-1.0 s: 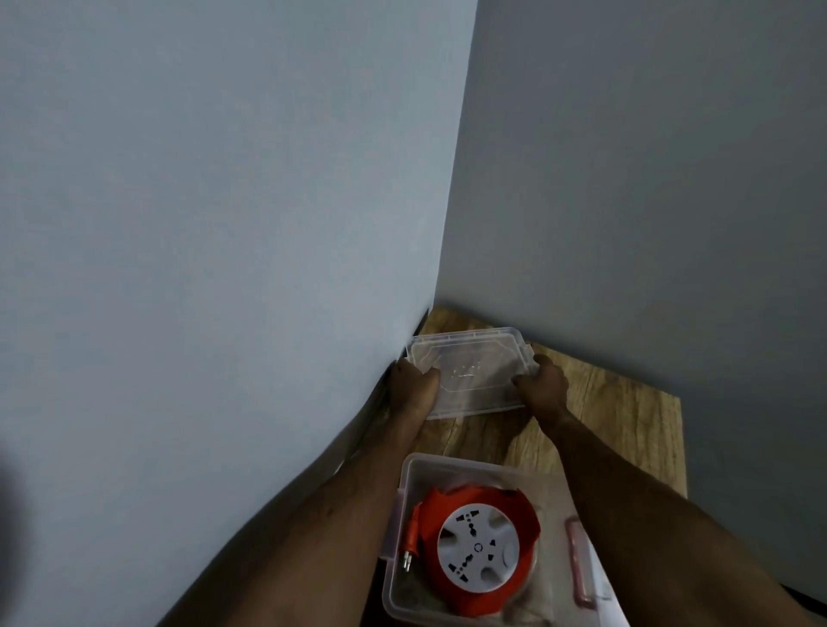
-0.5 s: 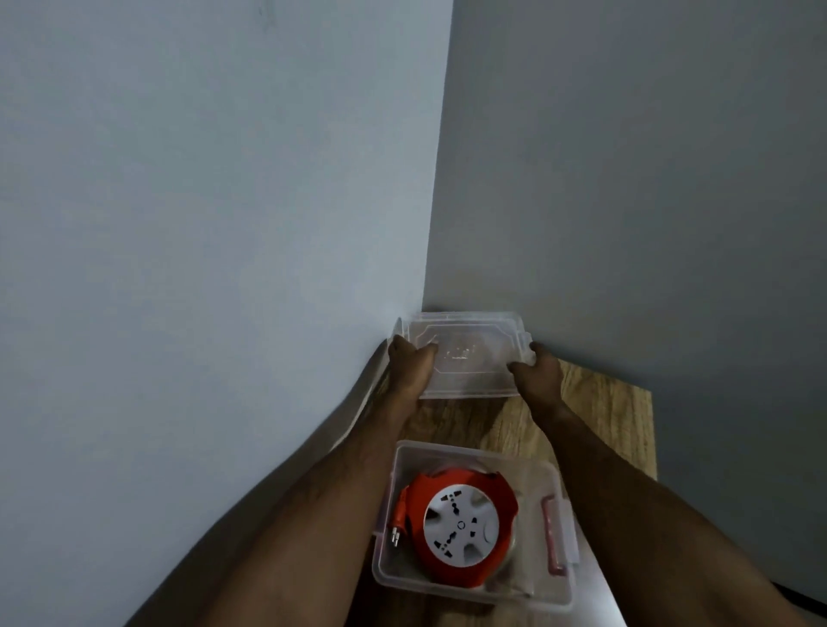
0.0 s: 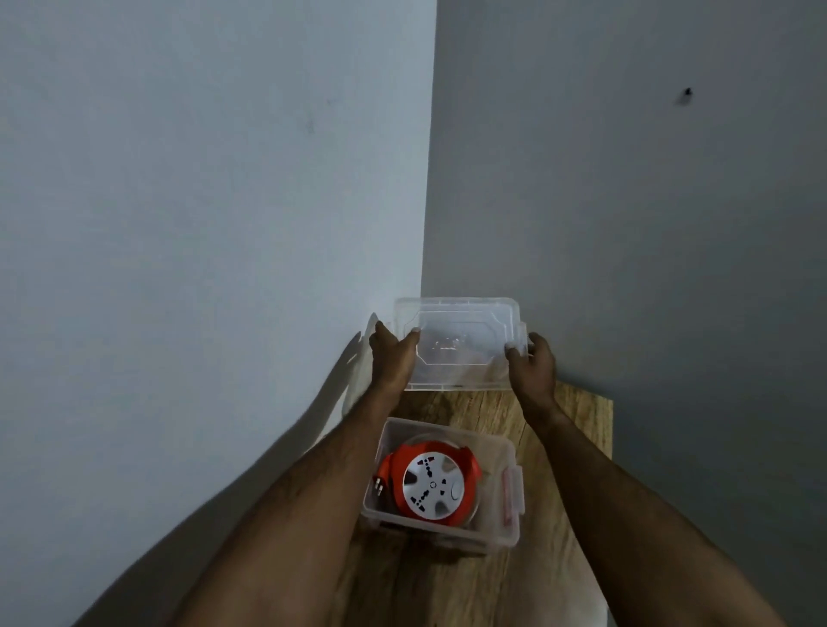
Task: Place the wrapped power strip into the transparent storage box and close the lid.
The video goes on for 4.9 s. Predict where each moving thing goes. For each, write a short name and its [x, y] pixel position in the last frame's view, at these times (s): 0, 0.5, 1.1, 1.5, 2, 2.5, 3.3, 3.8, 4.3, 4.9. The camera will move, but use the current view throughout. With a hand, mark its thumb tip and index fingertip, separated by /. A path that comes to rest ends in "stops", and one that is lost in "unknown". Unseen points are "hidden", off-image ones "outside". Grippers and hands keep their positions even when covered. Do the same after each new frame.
clear plastic lid: [459, 344] [461, 358] [444, 443] [441, 469] [441, 470] [441, 471] [438, 472] [440, 469] stops
left hand: [417, 326]/[379, 317] [383, 329]/[389, 338] [374, 439]/[375, 408] [383, 482]/[378, 434] [422, 468]/[397, 426] [461, 483]/[446, 434] [464, 495]/[447, 444] [429, 472]/[415, 441] [380, 442]/[382, 451] [384, 446]/[370, 442]
right hand: [505, 342]/[521, 333] [546, 341]/[526, 348] [510, 463]/[514, 419] [500, 488]/[504, 447] [503, 475]/[498, 443] [511, 473]/[503, 459] [508, 481]/[502, 481] [465, 475]/[474, 441] [464, 462]/[472, 432] [462, 463]/[470, 434]

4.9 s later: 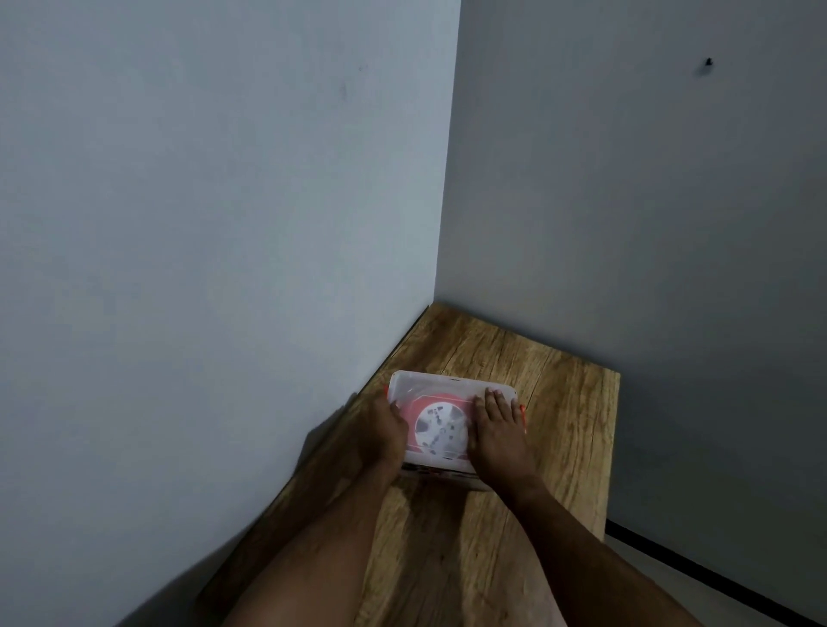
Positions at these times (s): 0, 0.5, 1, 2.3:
clear plastic lid: [450, 420] [450, 419] [466, 388] [520, 327]
transparent storage box: [448, 433] [449, 432] [463, 402] [516, 346]
left hand: [399, 401]/[386, 398] [415, 400]/[379, 393] [433, 369]/[412, 371] [494, 311]/[483, 317]
right hand: [471, 420]/[480, 396] [475, 415]/[513, 405] [493, 393]/[510, 383] [540, 332]/[557, 337]

